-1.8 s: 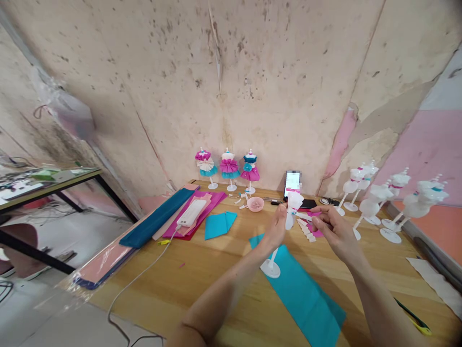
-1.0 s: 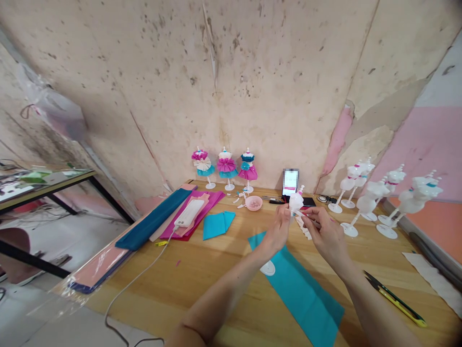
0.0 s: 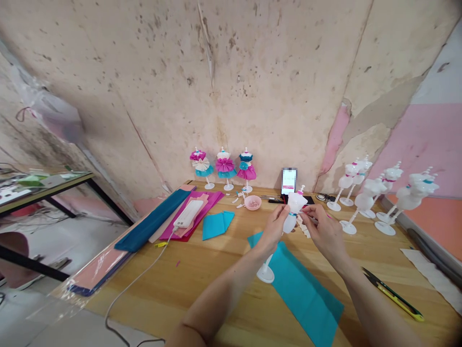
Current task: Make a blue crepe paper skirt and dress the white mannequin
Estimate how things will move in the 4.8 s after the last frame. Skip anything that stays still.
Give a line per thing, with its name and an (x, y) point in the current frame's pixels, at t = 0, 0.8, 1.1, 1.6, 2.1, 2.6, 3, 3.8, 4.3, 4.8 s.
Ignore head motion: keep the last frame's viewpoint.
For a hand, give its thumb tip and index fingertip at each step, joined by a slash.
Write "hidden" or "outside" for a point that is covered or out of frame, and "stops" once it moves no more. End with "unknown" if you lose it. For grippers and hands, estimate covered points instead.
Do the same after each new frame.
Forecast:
white mini mannequin with white paper bodice: (288, 226) (287, 228) (288, 228) (288, 230) (284, 223) (286, 227) (288, 230) (286, 229) (291, 222) (286, 214)
left hand: (289, 206)/(295, 210) (290, 207)/(297, 211) (289, 207)/(295, 207) (289, 207)/(300, 215) (285, 205)/(285, 202) (287, 206)/(290, 207) (288, 208)/(297, 212) (290, 211)/(297, 225) (295, 214)/(296, 207) (295, 212)/(291, 199)
right hand: (304, 215)/(305, 212) (303, 215)/(306, 217) (304, 215)/(303, 219) (304, 215)/(302, 219) (302, 216)/(302, 222) (301, 213)/(302, 220) (301, 216)/(301, 216) (301, 220)/(300, 221) (302, 213)/(298, 212) (304, 212)/(300, 211)

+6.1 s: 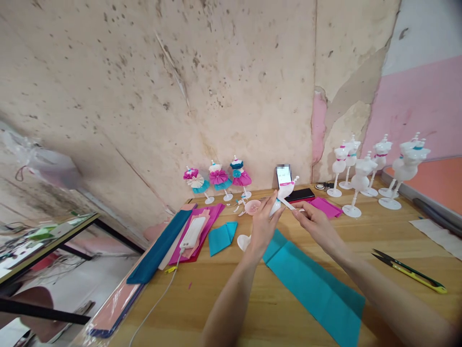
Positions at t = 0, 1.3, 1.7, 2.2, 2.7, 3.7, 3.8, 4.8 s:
white mini mannequin with white paper bodice: (274, 208) (282, 217) (284, 220) (287, 227) (284, 225) (289, 227) (292, 219) (282, 214)
thin roll of tape: (302, 212) hidden hidden (304, 215) (305, 217) (310, 212) (313, 212) (302, 238)
left hand: (283, 208)/(281, 191) (282, 205)/(283, 194) (281, 205)/(288, 200) (279, 206)/(290, 206) (284, 209)/(289, 211) (286, 210)/(293, 209) (294, 215)/(294, 206) (284, 215)/(279, 207)
right hand: (295, 210)/(290, 210) (298, 208)/(294, 207) (300, 207)/(297, 207) (297, 215)/(292, 206) (298, 218)/(292, 210) (300, 214)/(297, 208) (301, 215)/(297, 209) (296, 213)/(298, 226)

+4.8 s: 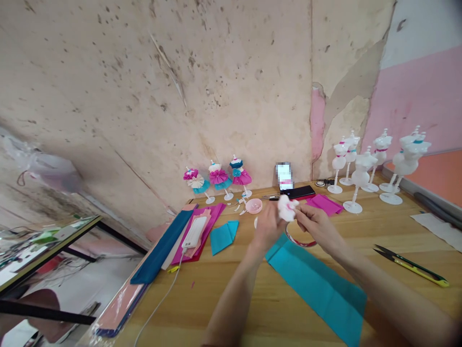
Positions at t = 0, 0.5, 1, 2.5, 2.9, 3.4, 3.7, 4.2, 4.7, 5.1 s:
white mini mannequin with white paper bodice: (282, 211) (225, 201) (220, 200) (292, 271) (292, 270) (291, 271) (291, 272) (296, 276) (304, 272) (307, 269)
thin roll of tape: (302, 234) (283, 206) (265, 214) (271, 217) stops
left hand: (285, 212)/(279, 204) (223, 194)/(230, 187) (214, 191)/(226, 185) (282, 245)/(284, 247) (282, 247)/(284, 248) (280, 248)/(284, 248) (280, 248)/(284, 248) (283, 252)/(286, 254) (286, 254)/(290, 257) (287, 254)/(291, 256)
right hand: (295, 210)/(299, 223) (281, 202)/(285, 190) (265, 213)/(266, 202) (292, 249)/(294, 251) (293, 257)/(296, 249) (292, 257)/(297, 250) (294, 257)/(295, 249) (292, 252)/(288, 249) (292, 251)/(291, 248) (292, 251)/(292, 243)

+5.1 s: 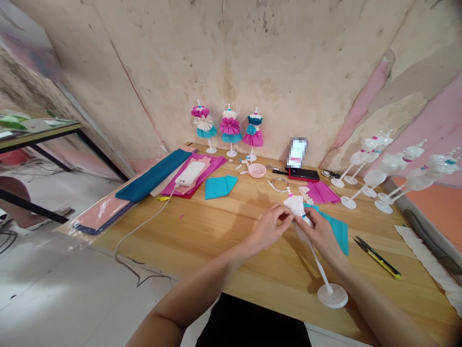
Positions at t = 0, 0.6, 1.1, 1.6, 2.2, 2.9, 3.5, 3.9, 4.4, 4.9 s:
white mini mannequin with white paper bodice: (306, 234) (302, 237) (301, 235) (301, 235) (302, 234) (287, 211) (279, 220) (292, 202) (303, 190) (305, 188)
left hand: (292, 217)/(294, 221) (291, 216)/(291, 220) (291, 211)/(286, 216) (292, 215)/(289, 217) (288, 207)/(289, 201) (273, 194)/(273, 189) (268, 189)/(270, 188) (281, 184)/(282, 185) (294, 179)/(295, 180) (299, 176)/(299, 178)
right hand: (297, 216)/(296, 211) (297, 216)/(291, 214) (296, 216)/(290, 214) (297, 216)/(292, 214) (297, 218)/(293, 217) (283, 202)/(282, 192) (278, 202)/(276, 191) (289, 184)/(295, 176) (299, 179)/(307, 168) (306, 176)/(309, 166)

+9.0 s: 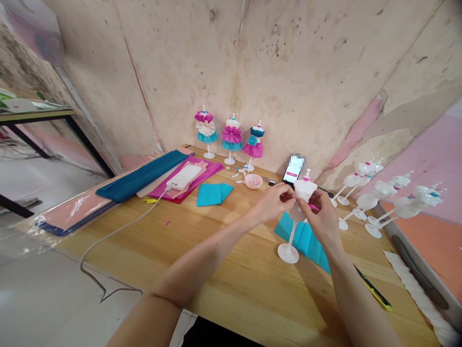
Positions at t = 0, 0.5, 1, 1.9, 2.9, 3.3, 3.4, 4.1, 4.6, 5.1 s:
right hand: (300, 200)/(307, 192) (300, 201)/(307, 193) (300, 200)/(305, 193) (301, 200)/(309, 195) (301, 203)/(316, 187) stops

